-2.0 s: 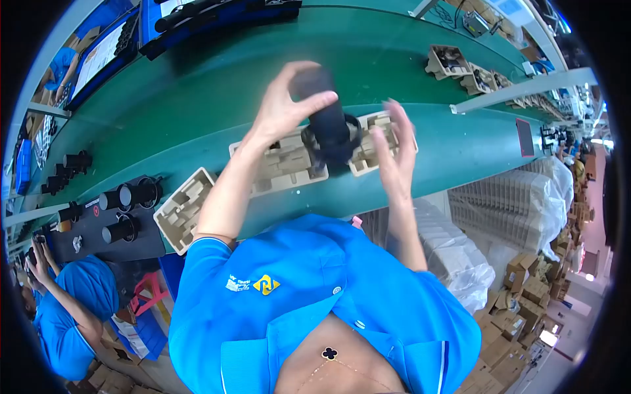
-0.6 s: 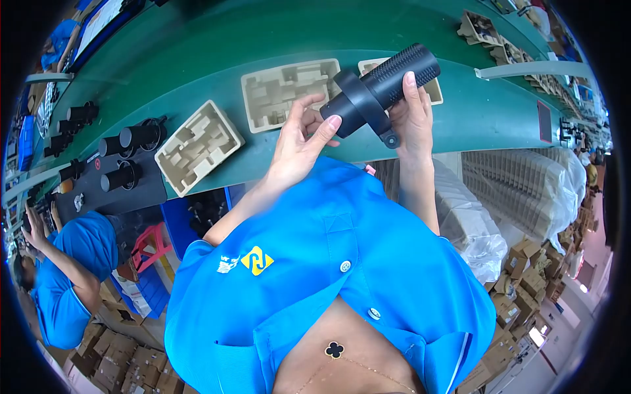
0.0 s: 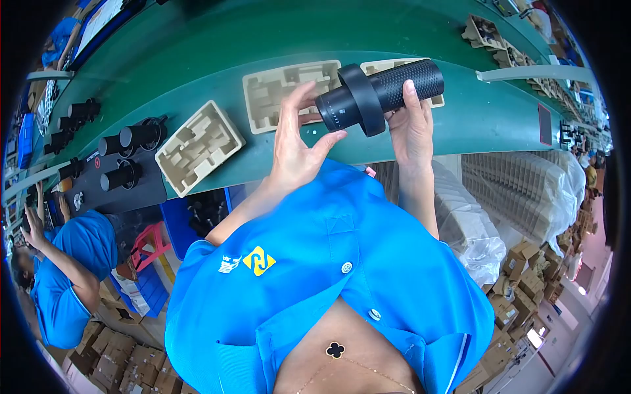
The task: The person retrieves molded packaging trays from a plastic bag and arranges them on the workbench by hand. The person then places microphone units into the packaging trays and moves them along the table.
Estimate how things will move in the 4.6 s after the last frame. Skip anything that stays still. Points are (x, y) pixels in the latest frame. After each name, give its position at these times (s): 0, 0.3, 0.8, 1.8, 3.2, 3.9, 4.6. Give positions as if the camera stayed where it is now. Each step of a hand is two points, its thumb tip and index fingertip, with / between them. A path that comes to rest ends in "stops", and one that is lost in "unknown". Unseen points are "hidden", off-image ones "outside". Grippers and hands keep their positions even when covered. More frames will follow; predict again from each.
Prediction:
black microphone with ring mount: (380, 95) (377, 98) (391, 114) (423, 98) (450, 45) (478, 29) (478, 29)
black microphone with ring mount: (142, 136) (142, 136) (142, 136) (142, 136) (142, 136) (142, 136) (179, 71)
beige molded pulp tray: (402, 81) (402, 81) (402, 81) (402, 81) (449, 44) (475, 32) (475, 32)
left hand: (343, 136)/(310, 81) (343, 132)/(316, 79) (346, 149)/(336, 103) (338, 123)/(327, 86) (422, 55)/(424, 29) (199, 130)/(168, 154) (165, 69)/(144, 40)
right hand: (411, 82)/(399, 74) (409, 87)/(398, 73) (398, 119)/(415, 69) (455, 91)/(444, 90) (439, 64)/(433, 63) (465, 43)/(462, 46) (282, 56)/(277, 39)

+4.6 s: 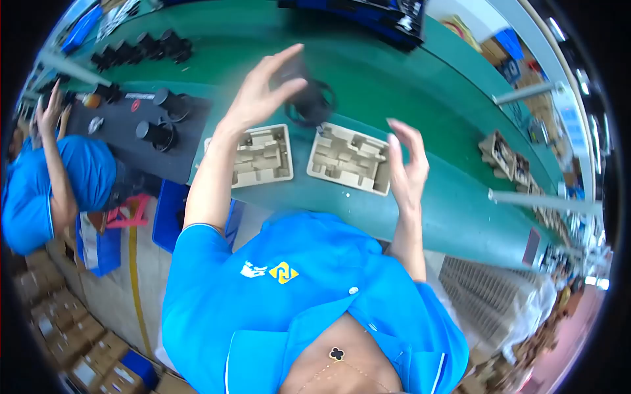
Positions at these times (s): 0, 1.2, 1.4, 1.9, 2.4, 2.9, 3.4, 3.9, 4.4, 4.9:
black microphone with ring mount: (304, 93) (400, 191) (398, 188) (410, 190) (403, 183) (407, 195) (387, 186) (368, 159) (403, 153) (462, 149)
beige molded pulp tray: (351, 159) (351, 159) (351, 159) (351, 159) (351, 159) (351, 159) (351, 159) (351, 159) (388, 151) (493, 156)
beige molded pulp tray: (252, 156) (252, 156) (252, 156) (252, 156) (252, 156) (252, 156) (252, 156) (252, 156) (252, 156) (309, 144)
left hand: (302, 85)/(299, 47) (358, 198)/(359, 184) (367, 203)/(362, 170) (360, 187)/(367, 172) (355, 201)/(361, 159) (348, 202)/(356, 166) (340, 195)/(346, 161) (327, 164)/(337, 139) (322, 140)/(318, 119) (337, 157)/(322, 133)
right hand: (390, 138)/(392, 124) (435, 183)/(412, 167) (433, 183)/(414, 167) (443, 210)/(439, 164) (424, 187)/(428, 164) (400, 207)/(432, 167) (385, 200)/(430, 169) (375, 175)/(404, 171) (400, 168)/(391, 167) (497, 156)/(492, 156)

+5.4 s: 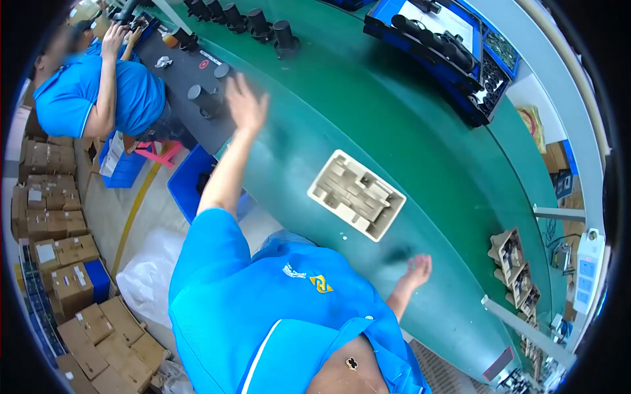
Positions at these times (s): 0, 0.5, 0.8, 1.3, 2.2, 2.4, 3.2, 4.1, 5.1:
black microphone with ring mount: (225, 77) (279, 100) (350, 190) (382, 226) (380, 240) (379, 237) (364, 226) (352, 189) (503, 231)
beige molded pulp tray: (356, 195) (356, 195) (356, 195) (356, 195) (356, 195) (356, 195) (356, 195) (353, 190) (501, 236)
left hand: (269, 94)/(241, 75) (286, 93)/(294, 70) (344, 192)/(375, 130) (326, 206)/(343, 241) (327, 224)/(338, 226) (327, 234)/(339, 206) (318, 214)/(326, 196) (321, 184)/(333, 162) (498, 234)/(500, 216)
right hand: (424, 259)/(428, 257) (384, 223)/(394, 213) (330, 193)/(373, 172) (402, 235)/(401, 215) (401, 249)/(403, 233) (407, 249)/(401, 231) (378, 250)/(415, 235) (371, 199)/(385, 208) outside

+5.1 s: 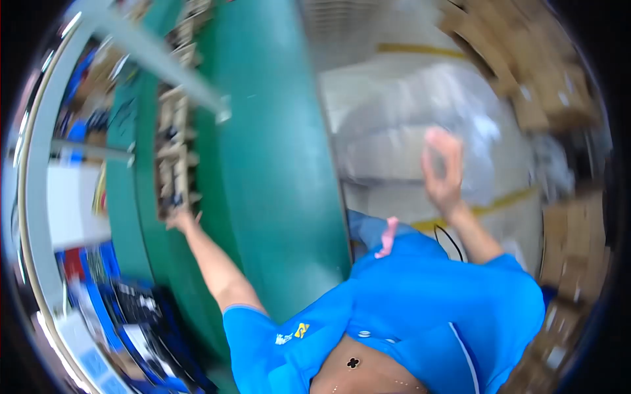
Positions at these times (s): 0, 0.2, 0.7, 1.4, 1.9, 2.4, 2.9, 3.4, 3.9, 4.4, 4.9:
clear plastic bag: (414, 143) (414, 143) (471, 147) (413, 136) (406, 135) (387, 132) (357, 129) hidden hidden hidden (366, 131)
long stack of nested pulp trays: hidden (410, 159) (469, 170) (440, 157) (434, 164) (439, 166) (425, 162) hidden hidden hidden hidden
left hand: (177, 206)/(170, 216) (211, 211)/(194, 215) (503, 210)/(499, 193) (385, 188)/(375, 166) (421, 172)/(411, 168) (379, 166)/(366, 159) (331, 156)/(325, 157) unknown
right hand: (428, 152)/(430, 139) (508, 146)/(513, 142) (476, 210)/(473, 190) (475, 170)/(468, 142) (479, 165)/(475, 139) (473, 175)/(466, 146) unknown

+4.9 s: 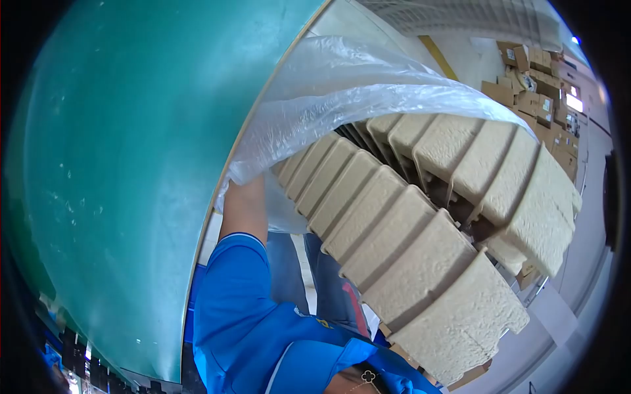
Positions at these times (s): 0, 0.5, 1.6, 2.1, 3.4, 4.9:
long stack of nested pulp trays: hidden hidden hidden (459, 210) (575, 209) (107, 367)

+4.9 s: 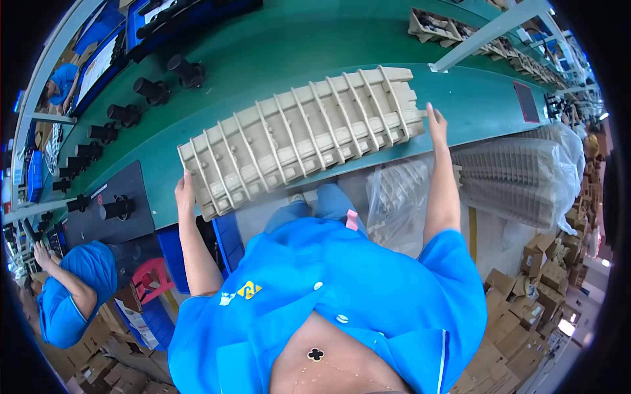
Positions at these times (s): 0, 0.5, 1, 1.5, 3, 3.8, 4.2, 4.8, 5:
long stack of nested pulp trays: (304, 136) (333, 115) (368, 105) (425, 95) (428, 91) stops
beige molded pulp tray: hidden hidden hidden (322, 99) (324, 99) (324, 99) (298, 95) (331, 104) (330, 104)
beige molded pulp tray: hidden hidden hidden (291, 109) (246, 136) (258, 127) (261, 128) (261, 128) (266, 127)
beige molded pulp tray: hidden hidden hidden (273, 109) (210, 147) (180, 137) (192, 131) (193, 156) (191, 159)
beige molded pulp tray: hidden hidden hidden (249, 120) (197, 154) (147, 172) stops
left hand: (188, 167)/(188, 173) (213, 134)/(208, 139) (266, 106)/(261, 110) (248, 113)/(243, 110) (184, 152)/(183, 150) (164, 152)/(139, 149) (184, 144)/(178, 125) (217, 157)/(197, 133) (242, 114)/(228, 97)
right hand: (427, 106)/(434, 109) (443, 100)/(444, 102) (469, 96)/(471, 101) (397, 88)/(398, 71) (237, 130)/(253, 125) (270, 117)/(269, 118) (273, 120)/(295, 99) (341, 123)/(351, 115) (349, 127)/(365, 117)

